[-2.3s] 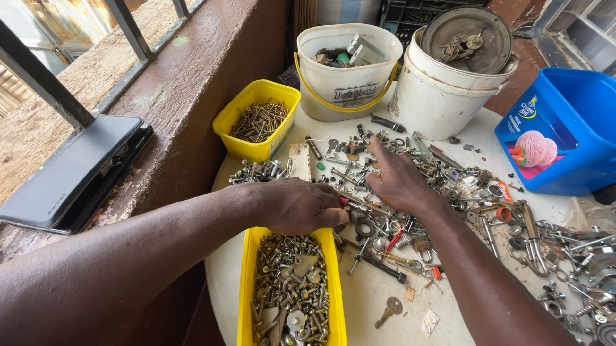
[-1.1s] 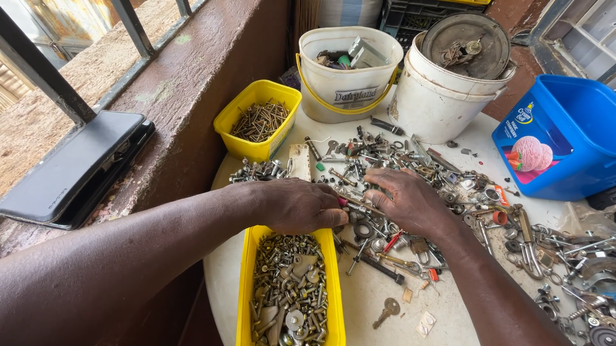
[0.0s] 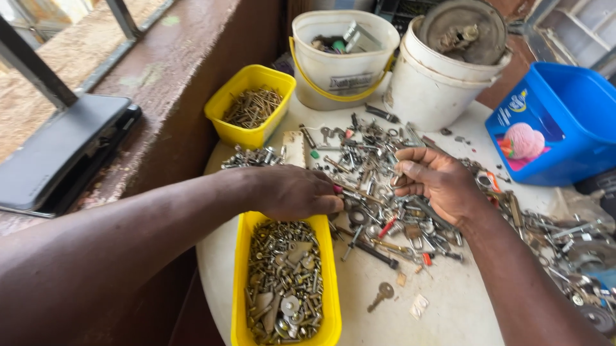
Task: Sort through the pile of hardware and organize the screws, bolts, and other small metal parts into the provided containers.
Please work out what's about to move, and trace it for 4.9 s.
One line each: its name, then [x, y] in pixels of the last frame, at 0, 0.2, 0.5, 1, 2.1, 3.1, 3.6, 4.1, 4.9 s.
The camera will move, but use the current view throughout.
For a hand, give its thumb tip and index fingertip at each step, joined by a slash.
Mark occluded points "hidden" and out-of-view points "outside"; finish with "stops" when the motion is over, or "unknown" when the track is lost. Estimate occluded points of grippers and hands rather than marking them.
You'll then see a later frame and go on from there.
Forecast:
right hand: [404, 166]/[398, 157] [430, 183]/[425, 172] [438, 187]/[431, 176] [440, 181]/[436, 177] [405, 207]/[403, 172] [398, 180]/[389, 166] [414, 164]/[397, 156] [431, 174]/[422, 174] [408, 186]/[390, 184]

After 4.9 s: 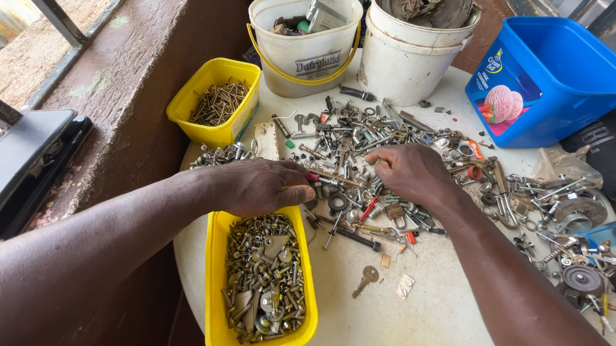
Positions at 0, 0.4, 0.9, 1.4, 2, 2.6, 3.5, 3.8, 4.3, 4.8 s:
left hand: [317, 185]/[312, 191] [316, 186]/[313, 193] [317, 186]/[313, 192] [317, 188]/[311, 195] [316, 187]/[308, 196] [314, 189]/[309, 192] [314, 181]/[304, 199] [313, 181]/[304, 199] stops
right hand: [387, 163]/[370, 163] [381, 160]/[366, 150] [356, 169]/[359, 172] [338, 152]/[338, 157] [340, 157]/[339, 160] [264, 264]/[265, 264] [381, 164]/[352, 130] [382, 159]/[360, 120] [353, 147]/[343, 131] [348, 155]/[335, 144]

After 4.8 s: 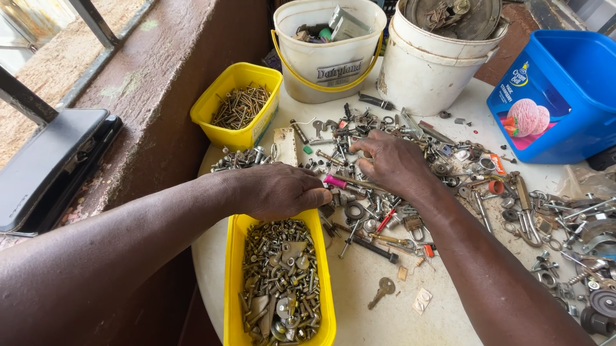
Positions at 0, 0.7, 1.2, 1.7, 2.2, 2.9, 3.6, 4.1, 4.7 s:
long brass bolt: [360, 183] [360, 183] [360, 183] [360, 183] [360, 183] [360, 183] [360, 183] [358, 177] [355, 171]
small flat metal plate: hidden [314, 197] [295, 249] stops
left hand: [331, 186]/[315, 204] [326, 198]/[305, 210] [327, 185]/[318, 204] [328, 187]/[316, 206] [325, 188]/[315, 208] [326, 189]/[310, 209] [331, 186]/[309, 209] stops
right hand: [364, 161]/[352, 150] [331, 205]/[316, 198] [365, 164]/[332, 138] [352, 146]/[339, 147] [363, 125]/[360, 120] [378, 132]/[365, 134] [351, 155]/[339, 160] [338, 158]/[325, 159] [369, 158]/[357, 161]

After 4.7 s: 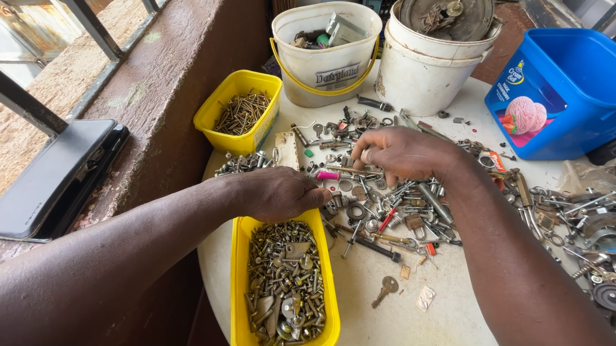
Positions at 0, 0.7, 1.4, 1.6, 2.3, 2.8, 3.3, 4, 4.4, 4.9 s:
pink-tipped metal bit: [327, 175] [336, 159] stops
left hand: [331, 186]/[311, 210] [332, 189]/[306, 213] [322, 136]/[337, 136] [320, 140]/[338, 136] [315, 152]/[339, 145] [350, 197]/[356, 184] [340, 178]/[348, 169] [343, 182]/[349, 174] [345, 173]/[353, 171] [338, 172]/[347, 170]
right hand: [367, 157]/[356, 161] [365, 149]/[352, 158] [389, 141]/[375, 143] [398, 141]/[385, 146] [411, 184]/[393, 188] [421, 193]/[399, 190] [413, 190]/[392, 189] [412, 213]/[392, 216] [432, 192]/[410, 189] [462, 188]/[443, 186]

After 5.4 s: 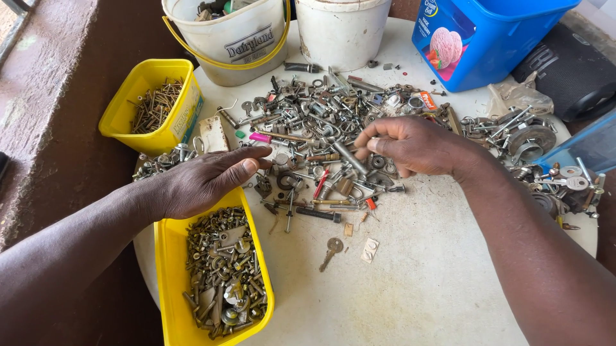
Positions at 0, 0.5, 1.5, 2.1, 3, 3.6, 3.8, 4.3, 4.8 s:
small silver screw: hidden hidden [357, 178] [306, 183] hidden hidden hidden hidden hidden
left hand: [256, 155]/[272, 150] [255, 159]/[271, 151] [254, 163]/[271, 156] [250, 152]/[272, 152] [241, 146]/[271, 153] [243, 147]/[268, 153] [242, 147]/[268, 154] [244, 146]/[267, 152] [253, 171]/[273, 161]
right hand: [376, 144]/[360, 148] [371, 166]/[362, 170] [364, 185]/[356, 181] [320, 181]/[309, 182] [391, 126]/[376, 127] [413, 130]/[397, 126] [417, 134]/[401, 133] [386, 160]/[371, 161] [391, 151]/[377, 153]

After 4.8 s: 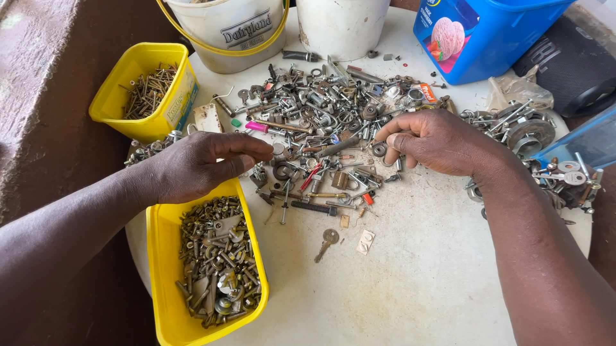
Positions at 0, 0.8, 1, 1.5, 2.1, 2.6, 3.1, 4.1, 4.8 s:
left hand: [254, 158]/[274, 149] [256, 167]/[273, 158] [256, 168]/[274, 158] [256, 168]/[273, 156] [256, 166]/[274, 159] [257, 167]/[274, 161] [254, 167]/[273, 163] [253, 170]/[269, 168] [254, 175]/[270, 175]
right hand: [394, 142]/[380, 144] [390, 141]/[373, 143] [394, 141]/[374, 141] [420, 105]/[398, 94] [409, 133]/[387, 94] [414, 129]/[395, 85] [386, 150]/[359, 104] [404, 129]/[397, 76] [365, 136]/[341, 91]

